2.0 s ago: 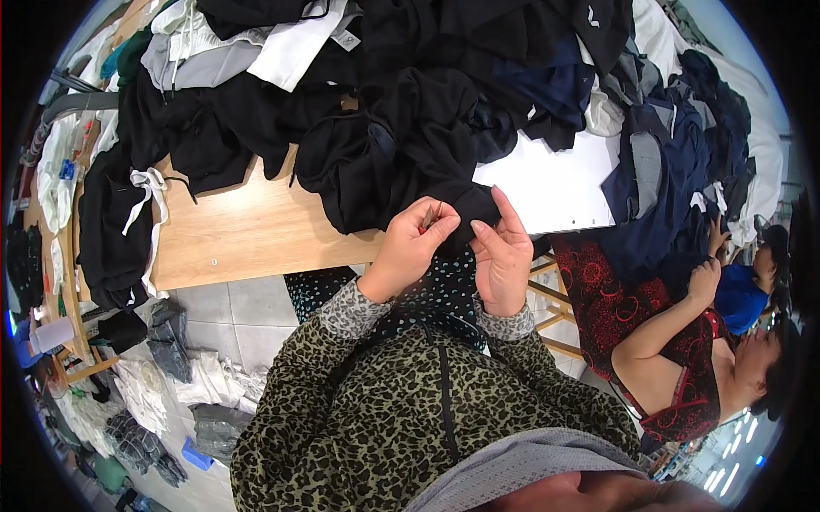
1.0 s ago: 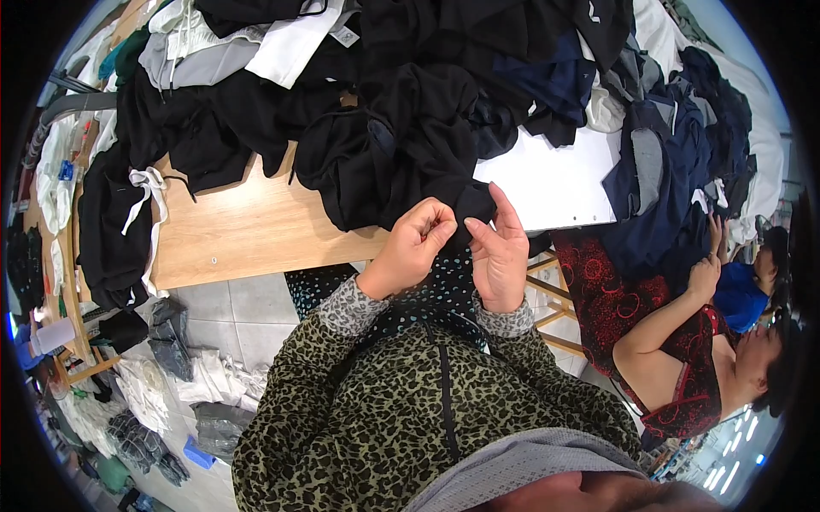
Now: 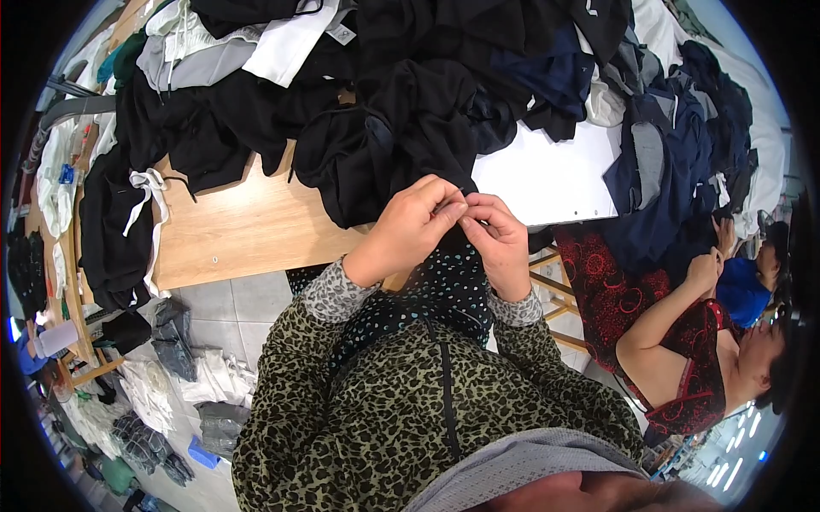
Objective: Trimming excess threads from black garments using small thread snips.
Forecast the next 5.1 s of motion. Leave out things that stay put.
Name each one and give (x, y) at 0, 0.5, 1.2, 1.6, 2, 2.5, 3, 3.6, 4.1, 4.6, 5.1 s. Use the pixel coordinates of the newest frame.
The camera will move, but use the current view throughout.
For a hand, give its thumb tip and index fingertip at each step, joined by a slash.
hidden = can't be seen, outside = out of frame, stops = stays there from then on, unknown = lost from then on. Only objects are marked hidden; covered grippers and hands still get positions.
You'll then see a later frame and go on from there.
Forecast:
red-handled thread snips: (436, 209) (442, 229) (431, 212) (448, 225) (455, 222) (457, 224) (424, 192) (417, 253) (357, 222) stops
left hand: (459, 210)/(456, 204) (454, 247)/(441, 210) (448, 223)/(436, 188) (457, 239)/(446, 198) (464, 235)/(452, 199) (462, 240)/(452, 201) (457, 207)/(448, 186) (432, 253)/(439, 245) (393, 217)/(375, 212) (386, 212)/(371, 206) (387, 211)/(373, 207)
right hand: (464, 220)/(462, 215) (485, 206)/(476, 200) (492, 210)/(496, 183) (486, 216)/(499, 180) (484, 218)/(500, 182) (484, 217)/(504, 182) (460, 241)/(475, 184) (490, 218)/(482, 201) (471, 219)/(469, 188) (472, 220)/(476, 189) (472, 224)/(478, 189)

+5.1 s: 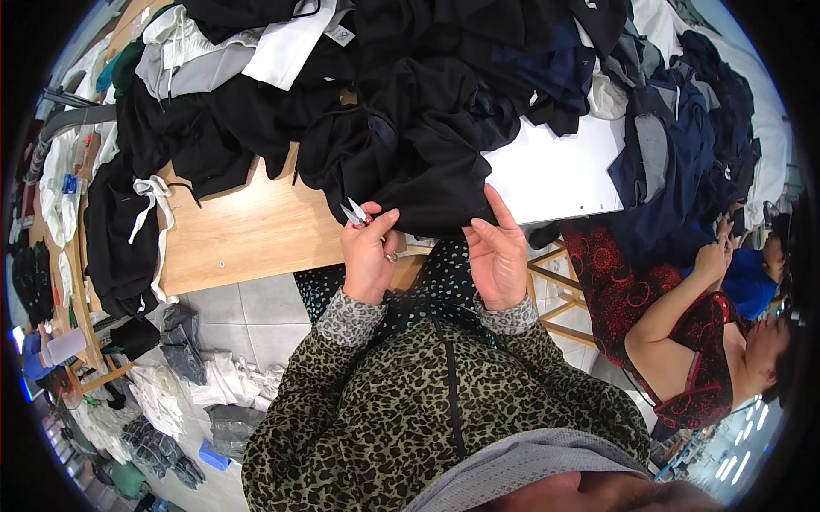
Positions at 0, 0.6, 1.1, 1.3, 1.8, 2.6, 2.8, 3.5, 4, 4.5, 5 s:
red-handled thread snips: (360, 219) (363, 225) (365, 228) (376, 231) (425, 215) (433, 213) (427, 222) stops
left hand: (391, 211)/(378, 207) (398, 218)/(388, 219) (399, 222)/(392, 219) (406, 225)/(401, 213) (458, 226)/(448, 223) (460, 220)/(456, 226) (447, 216)/(449, 226) (447, 218)/(447, 226) (456, 218)/(453, 228) (450, 214)/(448, 224) (461, 224)/(451, 229)
right hand: (478, 222)/(482, 187) (480, 218)/(489, 183) (481, 219)/(494, 181) (481, 219)/(496, 181) (468, 231)/(483, 188) (469, 234)/(483, 182) (471, 238)/(479, 186) (465, 242)/(483, 181) (472, 237)/(486, 183) (472, 236)/(491, 180) (486, 226)/(490, 188)

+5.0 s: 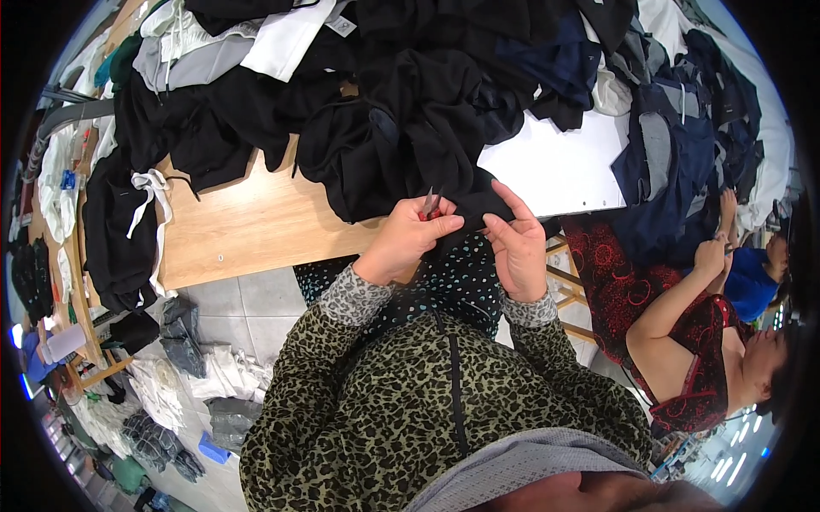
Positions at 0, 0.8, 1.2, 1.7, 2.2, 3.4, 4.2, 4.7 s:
black garment: (407, 140) (407, 142) (407, 141) (416, 137) (390, 145) stops
red-handled thread snips: (428, 209) (414, 216) (428, 206) (429, 226) (400, 172) (401, 157) (494, 177) (652, 233)
left hand: (463, 217)/(453, 222) (440, 215)/(439, 208) (457, 207)/(457, 211) (465, 234)/(445, 205) (399, 175)/(395, 163) (399, 166)/(392, 159) (577, 228)/(573, 215) (665, 258)/(642, 221)
right hand: (488, 220)/(493, 181) (485, 224)/(510, 180) (480, 227)/(499, 183) (499, 215)/(504, 180) (454, 271)/(432, 235) (424, 498)/(401, 489) outside unknown

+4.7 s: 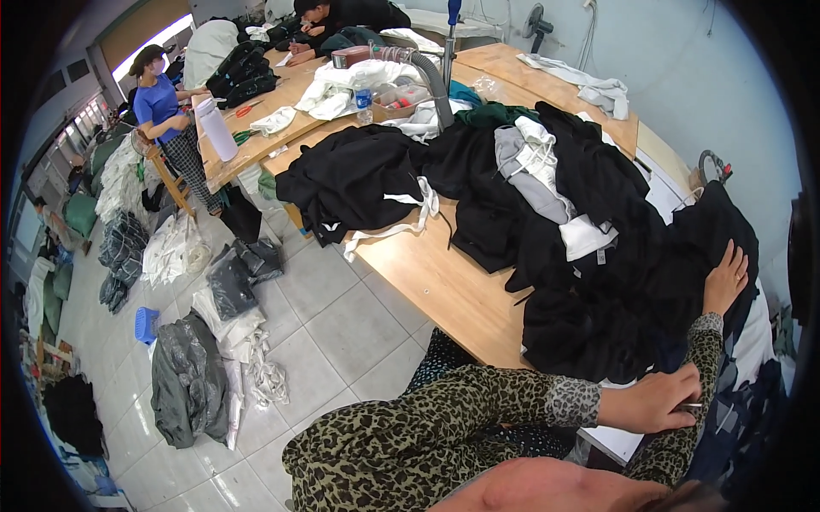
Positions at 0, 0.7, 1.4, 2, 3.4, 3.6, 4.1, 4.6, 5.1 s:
left hand: (689, 418)/(686, 400) (672, 416)/(673, 408) (660, 401)/(666, 402) (648, 372)/(654, 372) (638, 383)/(655, 377) (632, 393)/(646, 391) (635, 395)/(649, 394) (635, 388)/(650, 384) (634, 388)/(648, 384)
right hand: (727, 268)/(735, 238) (715, 283)/(724, 258) (697, 288)/(706, 279) (675, 304)/(688, 297) (671, 307)/(686, 299) stops

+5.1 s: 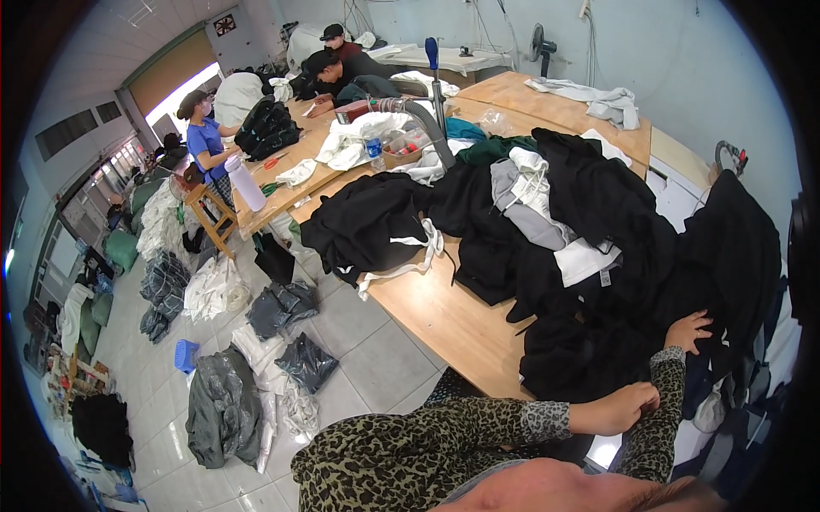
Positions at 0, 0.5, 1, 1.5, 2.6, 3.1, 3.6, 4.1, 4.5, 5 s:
black garment: (583, 355) (583, 355) (583, 355) (583, 355) (583, 355) (583, 355) (583, 355) (589, 373) (596, 372) (579, 375)
red-handled thread snips: hidden hidden hidden hidden hidden hidden (526, 401) (515, 397) (508, 369) (476, 325)
left hand: (636, 412)/(651, 407) (631, 424)/(646, 419) (633, 414)/(649, 409) (631, 413)/(644, 408) (625, 416)/(639, 412) (510, 383)/(515, 380) (529, 408)/(542, 395) (521, 405)/(526, 400) (525, 377)/(524, 365) (492, 327)/(491, 319)
right hand: (692, 324)/(707, 309) (693, 326)/(709, 311) (693, 325)/(708, 310) (693, 326)/(708, 311) (690, 321)/(704, 307) (686, 351)/(703, 335) outside (580, 505)/(581, 503) (583, 451)/(586, 447) (561, 453)/(554, 451)

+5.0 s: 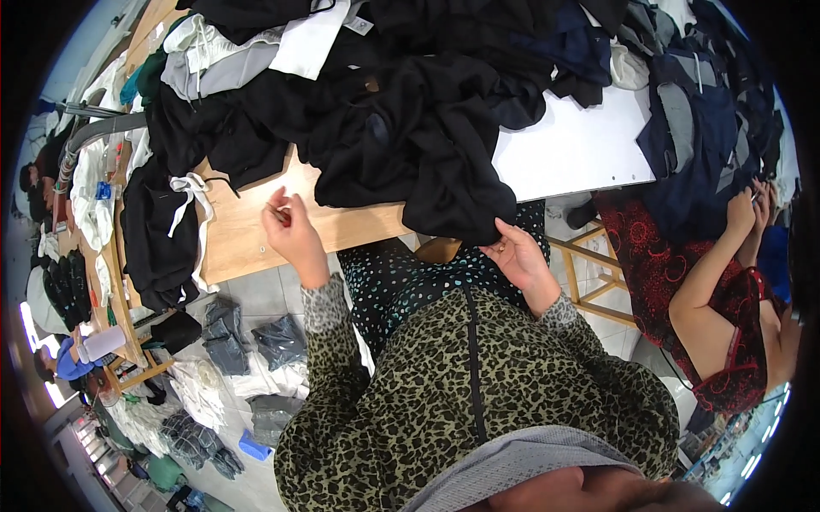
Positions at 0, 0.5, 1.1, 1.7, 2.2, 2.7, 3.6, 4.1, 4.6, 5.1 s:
black garment: (423, 147) (418, 144) (418, 142) (411, 147) (411, 150) (409, 150) (402, 142) (401, 148) (413, 154) (432, 154)
red-handled thread snips: (282, 212) (450, 235) (429, 245) (387, 189) (374, 185) (379, 184) (414, 170) (416, 169) (385, 168) (310, 189)
left hand: (295, 196)/(287, 190) (459, 236)/(456, 216) (429, 236)/(436, 221) (415, 182)/(415, 188) (405, 179)/(403, 186) (416, 177)/(413, 178) (451, 167)/(444, 164) (454, 169)/(445, 164) (409, 156)/(400, 152) (323, 174)/(316, 173)
right hand: (502, 218)/(493, 221) (516, 200)/(489, 200) (526, 194)/(513, 186) (471, 195)/(459, 184) (465, 193)/(455, 189) (469, 189)/(455, 185) (504, 158)/(465, 140) (510, 158)/(473, 141) (525, 165)/(518, 144) (545, 199)/(524, 194)

